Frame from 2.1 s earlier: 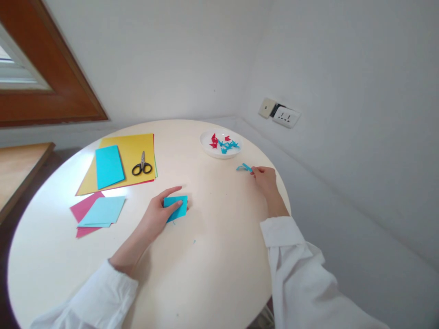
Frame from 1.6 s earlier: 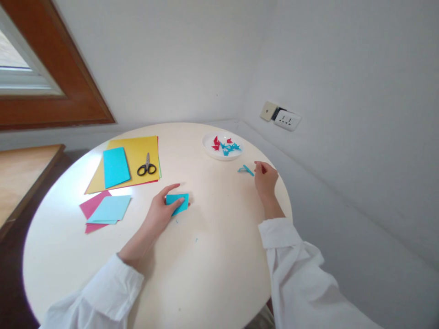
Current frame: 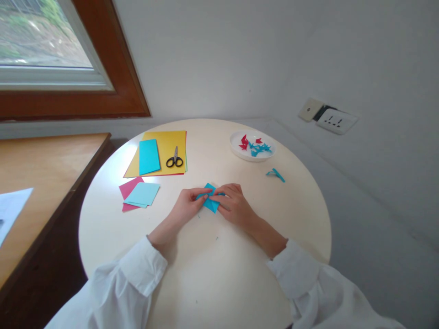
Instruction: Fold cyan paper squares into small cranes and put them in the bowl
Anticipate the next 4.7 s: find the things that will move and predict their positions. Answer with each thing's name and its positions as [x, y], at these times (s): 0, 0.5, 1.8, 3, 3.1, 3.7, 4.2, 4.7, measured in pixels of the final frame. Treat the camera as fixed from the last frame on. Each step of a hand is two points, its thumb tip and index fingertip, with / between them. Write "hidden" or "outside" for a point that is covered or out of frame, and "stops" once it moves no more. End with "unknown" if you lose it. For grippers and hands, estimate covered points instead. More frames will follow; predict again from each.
small cyan origami paper: [211, 199] [213, 199] [216, 199] [215, 199] [215, 199] [216, 200] [219, 200] [221, 197]
left hand: [210, 196]/[215, 192] [208, 203]/[216, 198] [210, 202]/[208, 208] [209, 202]/[206, 208] [209, 203]/[205, 205] [208, 203]/[216, 194] stops
right hand: [219, 200]/[208, 201] [221, 201]/[212, 204] [220, 197]/[224, 202] [220, 194]/[224, 200] [219, 194]/[224, 200] [220, 195]/[224, 198] [231, 194]/[230, 192] [223, 214]/[210, 204]

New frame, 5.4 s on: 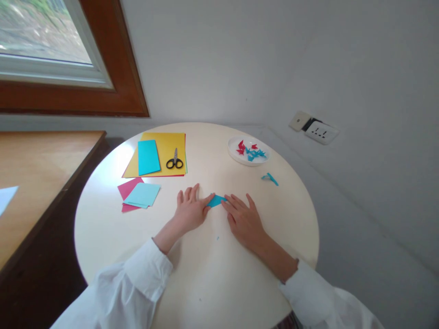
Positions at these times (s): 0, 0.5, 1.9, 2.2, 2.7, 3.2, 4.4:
small cyan origami paper: [217, 200] [215, 200] [211, 200] [211, 214] [211, 207] [215, 199] [214, 198]
left hand: [207, 206]/[213, 194] [206, 205]/[204, 189] [208, 194]/[211, 193] [213, 201]/[212, 193] [205, 202]/[209, 203] [200, 204]/[210, 197] [213, 201]/[208, 196]
right hand: [230, 212]/[220, 202] [216, 201]/[215, 192] [215, 206]/[211, 208] [217, 208]/[212, 214] [221, 204]/[214, 208] [222, 202]/[217, 198] [217, 205]/[217, 202]

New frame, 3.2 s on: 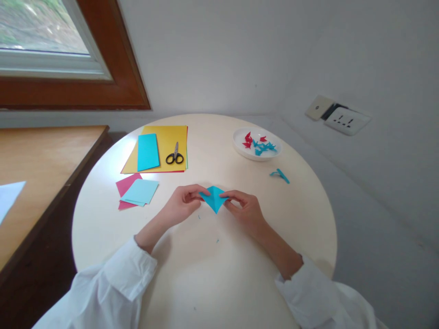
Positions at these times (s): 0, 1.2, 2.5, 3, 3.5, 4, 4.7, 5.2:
left hand: [199, 203]/[211, 196] [213, 200]/[208, 195] [214, 197]/[213, 196] [214, 197]/[211, 198] [215, 197]/[210, 198] [218, 198]/[220, 198] [218, 199]/[214, 205] [218, 199]/[214, 205]
right hand: [223, 201]/[218, 197] [217, 204]/[218, 201] [217, 198]/[217, 189] [221, 193]/[220, 196] stops

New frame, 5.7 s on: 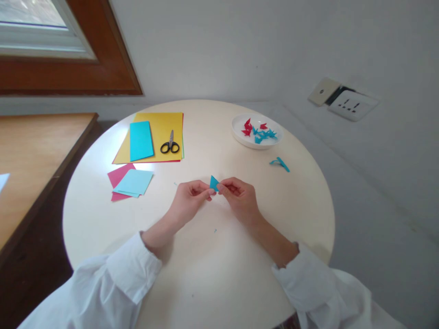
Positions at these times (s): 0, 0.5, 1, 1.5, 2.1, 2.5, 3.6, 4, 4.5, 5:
left hand: [217, 190]/[213, 196] [218, 191]/[215, 196] [217, 192]/[216, 197] [215, 187]/[211, 191] [215, 189]/[214, 193] [215, 190]/[211, 197] [218, 191]/[218, 199] [217, 190]/[217, 197] [214, 188]/[214, 196] [216, 188]/[208, 182]
right hand: [218, 186]/[218, 189] [216, 186]/[217, 191] [216, 188]/[217, 192] [214, 191]/[216, 193] [216, 190]/[225, 199] [217, 186]/[220, 189] [221, 182]/[222, 186] [217, 185]/[220, 188] [216, 187]/[221, 191] [216, 191]/[217, 180]

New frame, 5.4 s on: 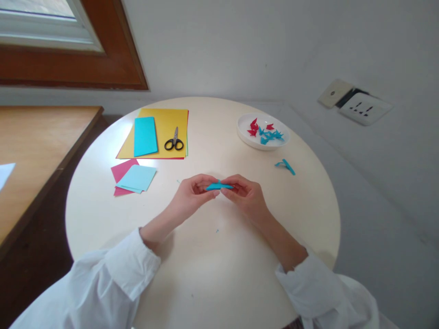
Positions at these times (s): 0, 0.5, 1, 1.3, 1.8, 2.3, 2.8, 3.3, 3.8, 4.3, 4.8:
left hand: [223, 192]/[219, 184] [221, 186]/[217, 186] [220, 195]/[220, 190] [218, 193]/[221, 192] [218, 189]/[217, 187] [219, 190]/[218, 190] [220, 187]/[217, 190] [220, 186]/[216, 192] [219, 185]/[211, 182] [222, 187]/[222, 193] [218, 185]/[219, 193]

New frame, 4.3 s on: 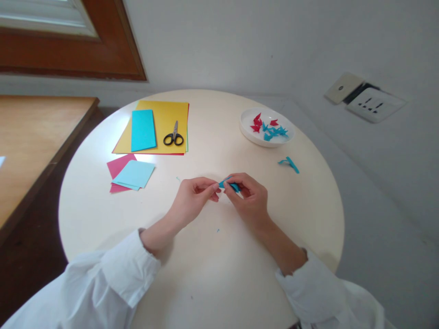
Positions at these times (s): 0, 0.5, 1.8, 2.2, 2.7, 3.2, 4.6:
small cyan origami paper: [227, 185] [226, 184] [225, 185] [226, 185] [225, 184] [223, 182] [213, 184]
left hand: [223, 185]/[223, 191] [219, 183]/[220, 191] [219, 181]/[221, 191] [220, 184]/[221, 191] [218, 184]/[220, 191] [220, 184]/[221, 189] [215, 183]/[218, 182]

